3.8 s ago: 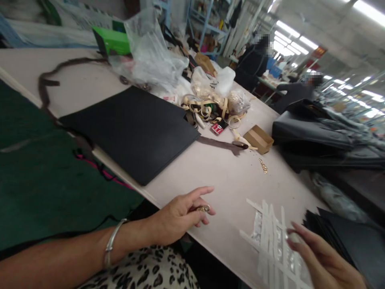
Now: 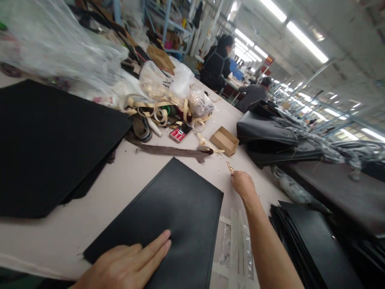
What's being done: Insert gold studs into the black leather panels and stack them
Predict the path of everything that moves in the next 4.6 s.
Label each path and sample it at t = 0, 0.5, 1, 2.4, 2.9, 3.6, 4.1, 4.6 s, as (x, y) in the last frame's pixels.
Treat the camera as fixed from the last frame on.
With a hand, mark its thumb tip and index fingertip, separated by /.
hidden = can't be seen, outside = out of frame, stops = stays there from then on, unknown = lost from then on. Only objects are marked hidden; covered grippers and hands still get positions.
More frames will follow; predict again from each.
black leather panel: hidden (161, 238) (149, 240) (168, 234) outside (280, 282) stops
handful of gold studs: hidden hidden hidden hidden hidden outside (123, 285) hidden
gold stud cap: hidden hidden hidden (171, 231) (265, 256) outside hidden hidden
right hand: (235, 177)/(232, 177) (233, 177)/(232, 178) (172, 241)/(171, 245) (194, 191)/(206, 177) (339, 252)/(318, 237) (263, 265)/(259, 244) outside outside

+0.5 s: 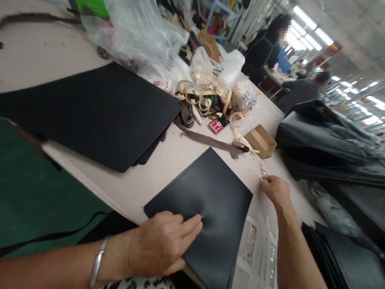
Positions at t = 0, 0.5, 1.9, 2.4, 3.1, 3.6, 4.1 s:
black leather panel: (203, 214) (197, 213) (206, 213) outside outside stops
handful of gold studs: hidden hidden hidden hidden (203, 257) (172, 239) hidden
gold stud cap: hidden hidden (200, 210) (302, 270) outside hidden hidden
right hand: (265, 179)/(262, 180) (205, 220)/(202, 223) (227, 182)/(238, 172) outside/(377, 278) (296, 277)/(291, 255) (183, 255)/(167, 248) (173, 251)/(158, 243)

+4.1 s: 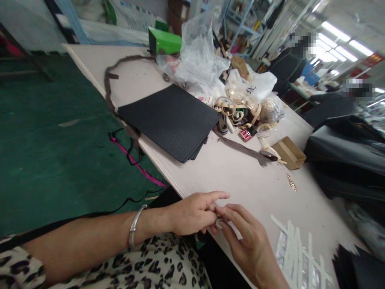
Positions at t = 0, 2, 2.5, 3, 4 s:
black leather panel: (170, 120) (170, 120) (170, 122) (193, 164) (229, 198)
left hand: (214, 222)/(230, 197) (209, 201)/(216, 193) (151, 133)/(146, 148) (180, 178)/(171, 191) (224, 184)/(213, 189)

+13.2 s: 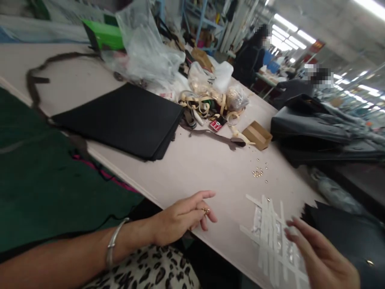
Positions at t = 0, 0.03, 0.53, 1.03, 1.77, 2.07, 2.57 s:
black leather panel: (125, 119) (125, 119) (125, 119) (125, 119) (127, 125) (125, 143) (138, 160)
left hand: (207, 211)/(215, 195) (206, 211)/(215, 195) (191, 205)/(202, 186) (109, 153)/(114, 151) (100, 149)/(109, 149) (101, 152)/(107, 159) (112, 166)/(100, 190)
right hand: (278, 230)/(278, 219) (278, 230)/(278, 219) (193, 211)/(177, 206) (186, 165)/(188, 175) (142, 121)/(141, 123) (140, 145)/(136, 146) (158, 162)/(161, 161)

